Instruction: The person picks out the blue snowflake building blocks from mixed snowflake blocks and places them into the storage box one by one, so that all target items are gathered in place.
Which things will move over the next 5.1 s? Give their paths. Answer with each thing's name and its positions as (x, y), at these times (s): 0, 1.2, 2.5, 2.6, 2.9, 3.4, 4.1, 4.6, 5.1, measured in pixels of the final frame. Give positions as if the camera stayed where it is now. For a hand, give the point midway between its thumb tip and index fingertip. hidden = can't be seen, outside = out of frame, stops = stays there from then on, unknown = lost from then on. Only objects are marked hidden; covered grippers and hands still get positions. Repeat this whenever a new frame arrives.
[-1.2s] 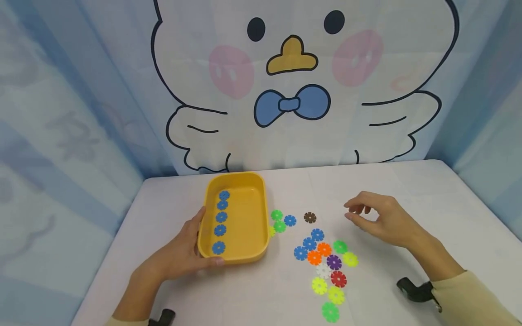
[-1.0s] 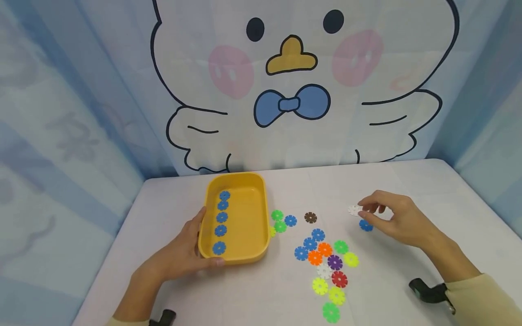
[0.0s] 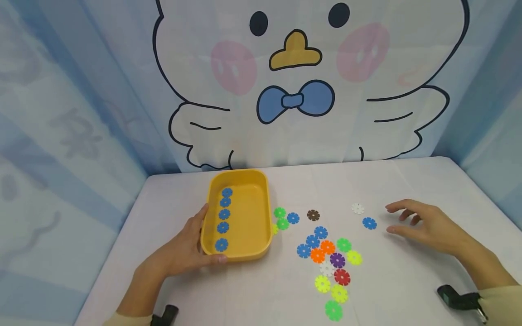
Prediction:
blue snowflake block: (369, 223) (367, 224) (317, 210) (312, 208) (297, 203) (270, 202) (245, 219) (235, 232) (236, 237)
right hand: (386, 220) (366, 222) (319, 209) (314, 208) (299, 204) (272, 200) (245, 216) (233, 228) (230, 233)

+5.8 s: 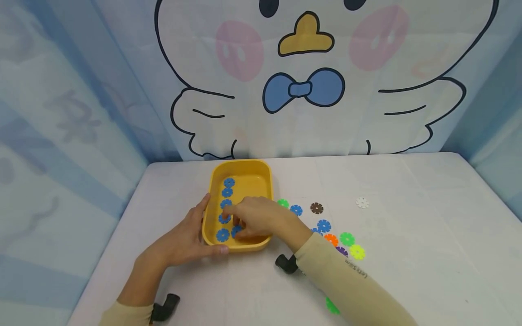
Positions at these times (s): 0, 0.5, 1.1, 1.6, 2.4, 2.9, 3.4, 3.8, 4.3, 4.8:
blue snowflake block: (324, 225) (324, 225) (324, 225) (324, 225) (324, 225) (324, 225) (327, 223) (333, 222) (334, 225) (314, 204)
right hand: (231, 229) (232, 226) (269, 202) (296, 207) (318, 219) (320, 226) (322, 226) (323, 227) (327, 231) (308, 209)

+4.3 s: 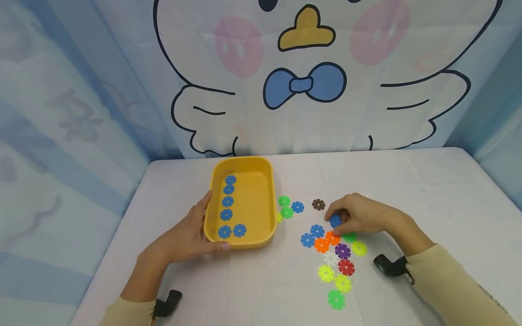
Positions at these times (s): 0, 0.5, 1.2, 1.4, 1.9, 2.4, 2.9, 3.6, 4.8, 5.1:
blue snowflake block: (335, 221) (315, 200) (275, 187) (261, 184) (237, 188) (232, 195) (234, 200) (237, 209) (238, 216) (239, 216)
right hand: (329, 228) (309, 206) (271, 193) (258, 192) (234, 196) (229, 202) (232, 206) (237, 216) (238, 207) (246, 206)

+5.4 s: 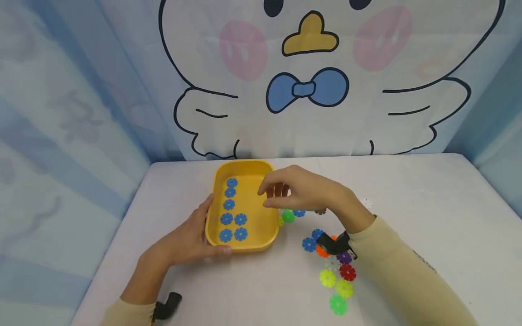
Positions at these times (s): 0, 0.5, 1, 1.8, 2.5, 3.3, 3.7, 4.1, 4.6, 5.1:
blue snowflake block: (318, 235) (318, 235) (318, 235) (318, 235) (317, 227) (322, 225) (325, 225) (322, 224) (321, 221) (319, 216)
right hand: (263, 204) (292, 213) (312, 226) (319, 231) (314, 230) (319, 226) (322, 225) (319, 227) (319, 223) (318, 219)

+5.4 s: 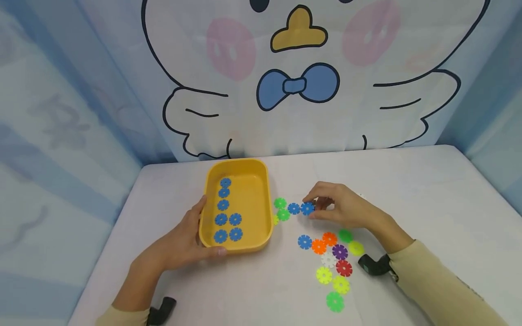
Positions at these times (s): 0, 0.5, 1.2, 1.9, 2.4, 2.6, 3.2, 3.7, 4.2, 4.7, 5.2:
blue snowflake block: (308, 208) (291, 197) (272, 184) (242, 181) (237, 184) (236, 187) (237, 194) (234, 197) (235, 202) stops
right hand: (307, 212) (292, 200) (272, 187) (242, 183) (237, 186) (236, 188) (237, 196) (233, 197) (234, 204) stops

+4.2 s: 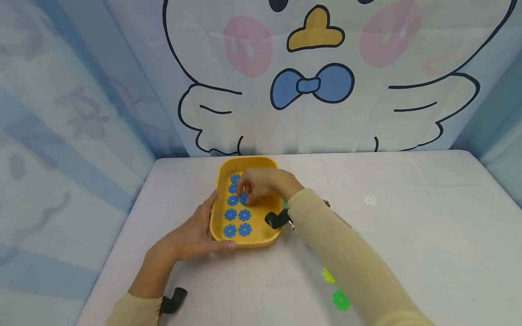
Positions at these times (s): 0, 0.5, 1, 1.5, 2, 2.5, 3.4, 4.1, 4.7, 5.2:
right hand: (245, 200) (244, 202) (247, 203) (248, 196) (260, 195) (288, 204) (308, 234) (310, 240) stops

